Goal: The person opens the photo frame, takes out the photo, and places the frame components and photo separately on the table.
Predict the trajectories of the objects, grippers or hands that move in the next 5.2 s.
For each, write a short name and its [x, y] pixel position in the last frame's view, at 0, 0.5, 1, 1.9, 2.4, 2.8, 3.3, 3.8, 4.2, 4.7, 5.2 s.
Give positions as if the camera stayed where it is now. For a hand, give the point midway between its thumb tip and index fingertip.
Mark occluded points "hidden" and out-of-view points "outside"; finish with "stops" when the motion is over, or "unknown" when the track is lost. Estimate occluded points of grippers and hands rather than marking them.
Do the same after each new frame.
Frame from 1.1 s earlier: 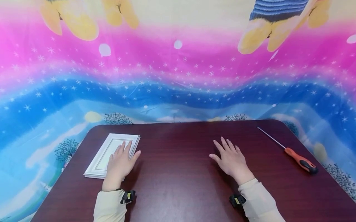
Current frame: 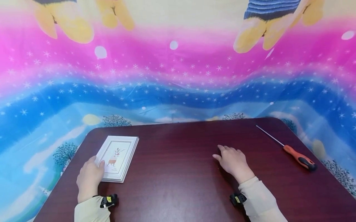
white photo frame: [113, 158] [115, 159] [118, 159] [143, 153] [161, 152] [168, 151] [178, 148] [181, 147] [181, 146] [181, 141] [182, 136]
left hand: [99, 160] [97, 163] [100, 165] [126, 160] [144, 157] [153, 156] [163, 152] [167, 151] [168, 150] [167, 136] [172, 126]
right hand: [218, 152] [218, 152] [224, 149] [231, 150] stops

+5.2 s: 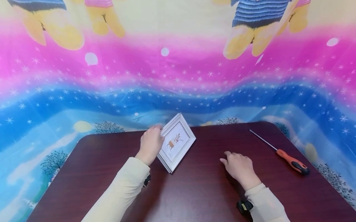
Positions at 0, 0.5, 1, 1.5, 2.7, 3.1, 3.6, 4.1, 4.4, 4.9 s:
white photo frame: [175, 142] [176, 140] [179, 141] [182, 140] [183, 152] [182, 152] stops
left hand: [165, 133] [171, 133] [174, 137] [177, 143] [182, 166] [180, 167] [180, 170] [179, 169] [179, 169] [178, 167]

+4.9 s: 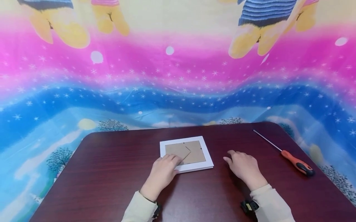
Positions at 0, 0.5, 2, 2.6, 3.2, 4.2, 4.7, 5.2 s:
orange-handled screwdriver: [285, 154] [285, 154] [285, 154] [284, 153] [285, 153] [281, 147] [266, 148] [251, 150]
left hand: [181, 165] [178, 163] [175, 163] stops
right hand: [229, 157] [230, 152] [285, 154] [290, 158] [288, 159] [283, 150] [267, 149] [254, 151]

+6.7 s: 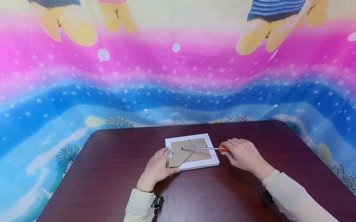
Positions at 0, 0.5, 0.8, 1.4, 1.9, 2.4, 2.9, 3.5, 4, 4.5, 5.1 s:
orange-handled screwdriver: [222, 149] [215, 144] [213, 143] [211, 143] [209, 139] [205, 136] [198, 132] [199, 132] [202, 132] [193, 133] [184, 137]
right hand: [224, 150] [218, 145] [216, 143] [213, 143] [212, 140] [209, 137] [203, 132] [203, 132] [206, 134] [200, 131] [192, 135]

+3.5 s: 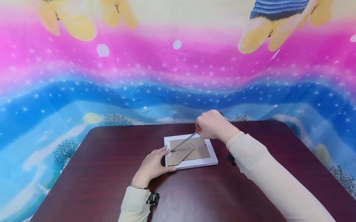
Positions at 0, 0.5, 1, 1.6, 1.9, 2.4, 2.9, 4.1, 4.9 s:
orange-handled screwdriver: [198, 131] [202, 131] [192, 132] [184, 135] [191, 131] [189, 133] [179, 137] [171, 140] [203, 134]
right hand: [203, 131] [205, 133] [200, 130] [191, 133] [198, 130] [197, 130] [184, 133] [175, 132] [205, 137]

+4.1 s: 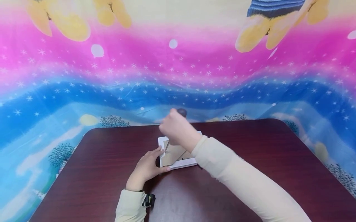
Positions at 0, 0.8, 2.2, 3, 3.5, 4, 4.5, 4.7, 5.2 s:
orange-handled screwdriver: [169, 141] [201, 135] [234, 138] stops
right hand: [173, 133] [203, 137] [236, 140] [236, 140] [234, 139] stops

